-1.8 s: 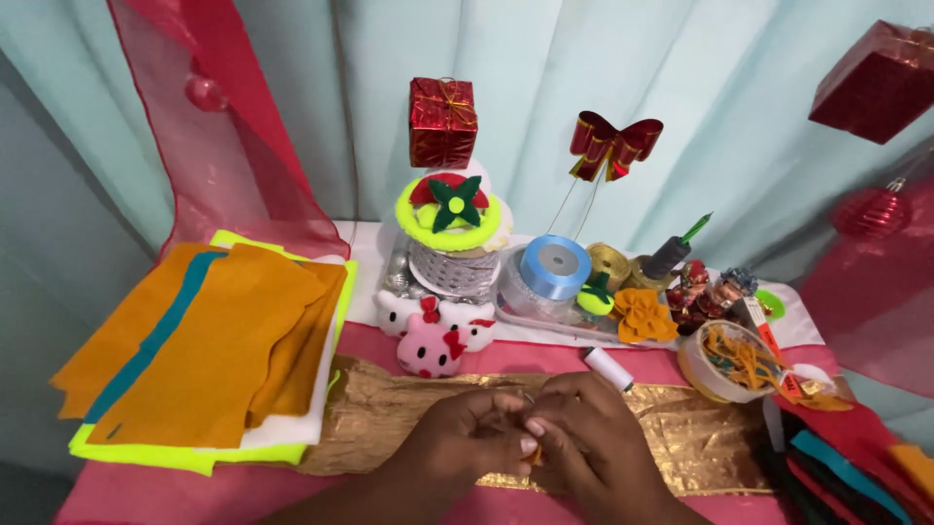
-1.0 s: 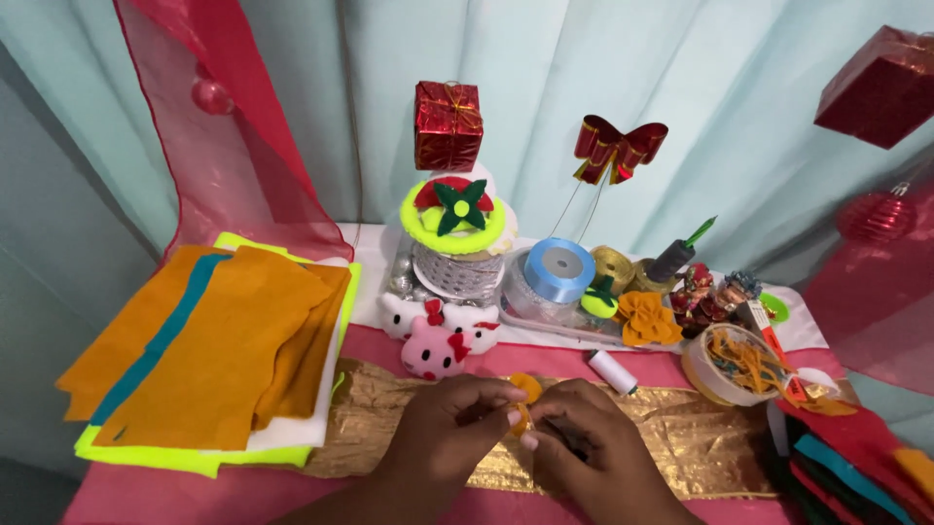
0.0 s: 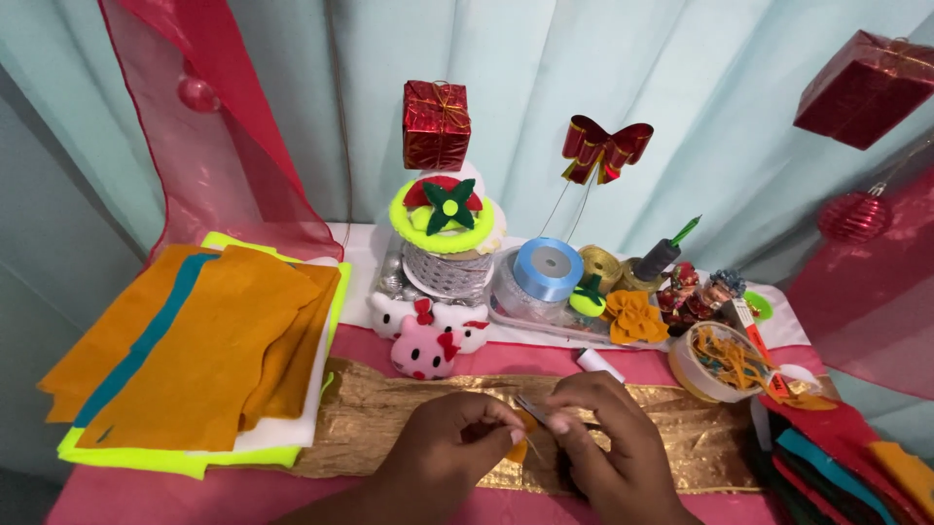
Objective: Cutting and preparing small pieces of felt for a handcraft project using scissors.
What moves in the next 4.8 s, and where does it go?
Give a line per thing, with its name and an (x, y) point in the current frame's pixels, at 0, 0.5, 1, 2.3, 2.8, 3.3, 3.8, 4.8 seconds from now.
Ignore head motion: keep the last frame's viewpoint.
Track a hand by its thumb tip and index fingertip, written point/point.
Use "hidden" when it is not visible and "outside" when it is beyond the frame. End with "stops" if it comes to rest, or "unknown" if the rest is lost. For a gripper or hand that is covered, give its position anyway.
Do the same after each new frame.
small orange felt bow tied with thread: (518, 435) (511, 407) (515, 420) (512, 414) (520, 444) (515, 440) (516, 446) (512, 437)
left hand: (518, 431)/(518, 444) (505, 408)/(509, 399) (511, 428)/(526, 425) (507, 421)/(520, 405) (521, 435)/(532, 435) (519, 423)/(528, 432) (521, 429)/(530, 435) (514, 423)/(517, 432)
right hand: (558, 414)/(545, 406) (528, 425)/(522, 414) (531, 426)/(526, 432) (525, 424)/(517, 418) (534, 420)/(531, 432) (545, 406)/(532, 400) (535, 420)/(523, 419) (533, 417)/(527, 426)

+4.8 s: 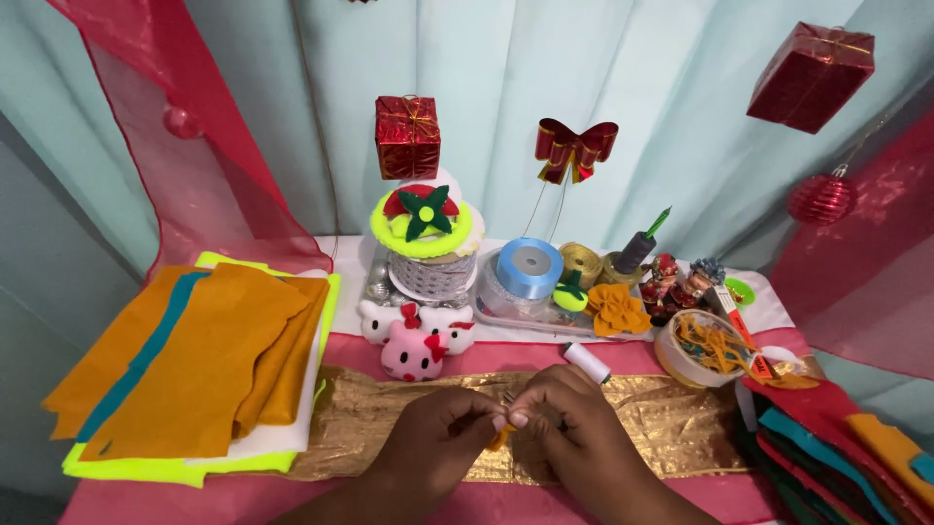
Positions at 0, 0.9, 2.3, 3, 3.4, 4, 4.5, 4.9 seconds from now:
small orange felt bow tied with thread: (501, 432) (499, 430) (507, 423) (513, 413) (514, 423) (515, 463) (512, 447) (501, 441)
left hand: (503, 418)/(506, 427) (501, 413)/(509, 410) (482, 410)/(486, 415) (473, 410)/(478, 417) (487, 444)/(497, 438) (503, 454)/(505, 453) (493, 422)/(503, 431) (494, 407)/(497, 416)
right hand: (519, 411)/(513, 420) (515, 413)/(511, 416) (526, 405)/(526, 414) (534, 395)/(537, 409) (524, 430)/(518, 434) (518, 439)/(523, 450) (525, 420)/(515, 428) (510, 418)/(504, 425)

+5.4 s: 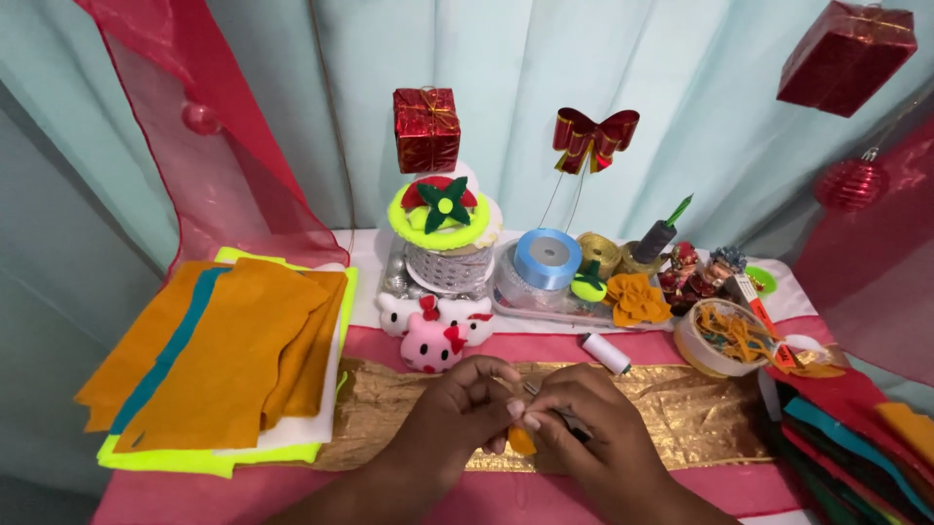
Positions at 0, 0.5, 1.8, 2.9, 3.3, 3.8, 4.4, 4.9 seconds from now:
small orange felt bow tied with thread: (521, 436) (524, 451) (518, 427) (519, 423) (524, 413) (543, 428) stops
left hand: (521, 406)/(517, 386) (530, 426)/(534, 386) (515, 395)/(517, 403) (516, 407)/(521, 414) (503, 383)/(505, 370) (518, 405)/(525, 388) (526, 412)/(534, 397) (521, 404)/(525, 413)
right hand: (530, 418)/(523, 413) (530, 425)/(521, 412) (544, 402)/(533, 386) (522, 417)/(520, 394) (539, 404)/(535, 403) (547, 407)/(537, 400) (540, 409)/(535, 402) (541, 407)/(530, 405)

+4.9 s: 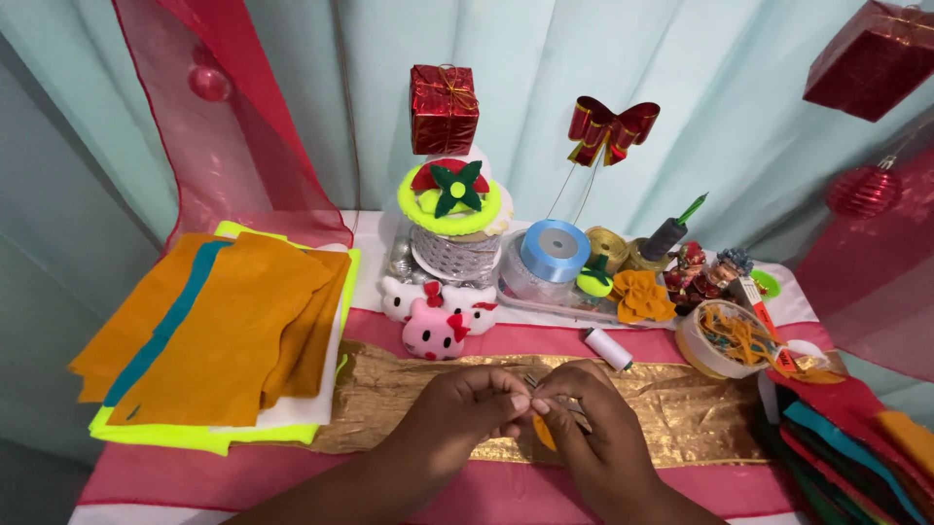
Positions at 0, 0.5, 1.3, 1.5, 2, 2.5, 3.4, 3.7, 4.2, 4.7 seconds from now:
small orange felt bow tied with thread: (541, 427) (549, 423) (533, 408) (547, 407) (552, 399) (534, 384) (503, 400) (504, 394) (505, 393) (512, 405)
left hand: (525, 397)/(528, 406) (521, 394)/(520, 402) (514, 388)/(517, 394) (516, 396)/(519, 400) (532, 432)/(530, 438) (515, 388)/(520, 396) (496, 366)/(495, 374) (495, 366)/(498, 371) (493, 363)/(498, 370) (501, 369)/(505, 376)
right hand: (546, 401)/(534, 399) (552, 396)/(545, 394) (560, 391)/(553, 388) (564, 385)/(559, 383) (572, 374)/(570, 386) (554, 387)/(547, 395) (539, 395)/(538, 385) (499, 440)/(496, 434) (516, 417)/(517, 428) (534, 409)/(528, 414)

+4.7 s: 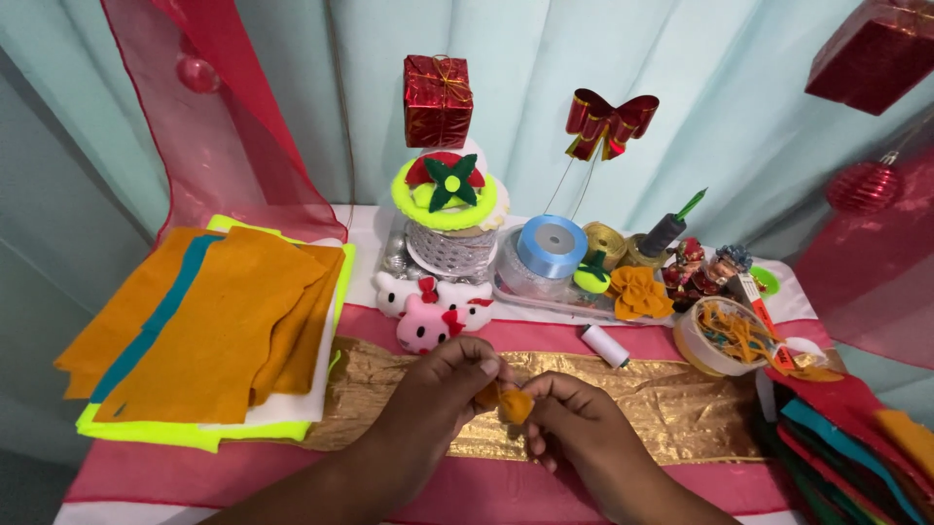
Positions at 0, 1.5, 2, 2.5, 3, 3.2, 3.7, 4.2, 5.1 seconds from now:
small orange felt bow tied with thread: (505, 400) (536, 447) (516, 421) (492, 377) (503, 386) (509, 393) (514, 422) (524, 430) (530, 431)
left hand: (494, 363)/(498, 371) (535, 427)/(533, 417) (522, 397)/(525, 389) (477, 351)/(475, 338) (488, 361)/(486, 345) (494, 365)/(492, 354) (518, 394)/(520, 381) (522, 403)/(526, 386) (520, 410)/(530, 380)
right hand: (528, 404)/(521, 409) (555, 418)/(543, 413) (557, 379)/(534, 377) (516, 412)/(508, 391) (516, 409)/(505, 405) (516, 407)/(513, 414) (539, 403)/(530, 398) (537, 412)/(534, 402) (539, 421)/(545, 423)

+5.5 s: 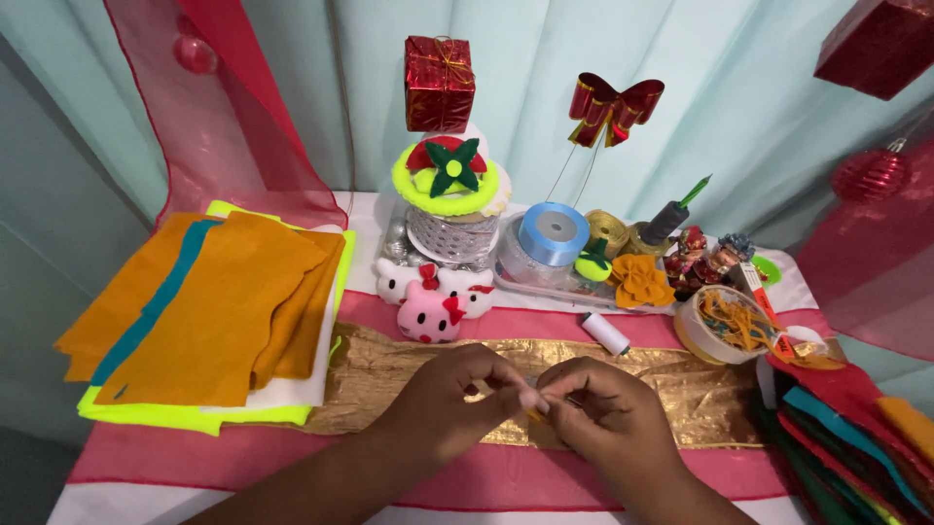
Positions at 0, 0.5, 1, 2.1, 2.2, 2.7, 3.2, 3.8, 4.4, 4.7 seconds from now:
small orange felt bow tied with thread: (533, 413) (532, 379) (521, 406) (513, 412) (516, 413) (516, 404) (520, 399) (513, 407) (521, 402) (526, 403)
left hand: (537, 394)/(523, 402) (526, 401)/(528, 399) (527, 400)/(525, 409) (522, 393)/(520, 396) (526, 395)/(521, 398) (523, 394)/(527, 403) (522, 386)/(525, 398) (521, 388)/(521, 389) (521, 391)/(529, 378) (522, 391)/(535, 374)
right hand: (544, 400)/(546, 402) (544, 401)/(544, 400) (543, 396)/(546, 401) (535, 385)/(526, 376) (535, 386)/(528, 384) (540, 387)/(534, 400) (547, 382)/(554, 377) (543, 390)/(527, 373) (540, 386)/(531, 367) (535, 380)/(532, 370)

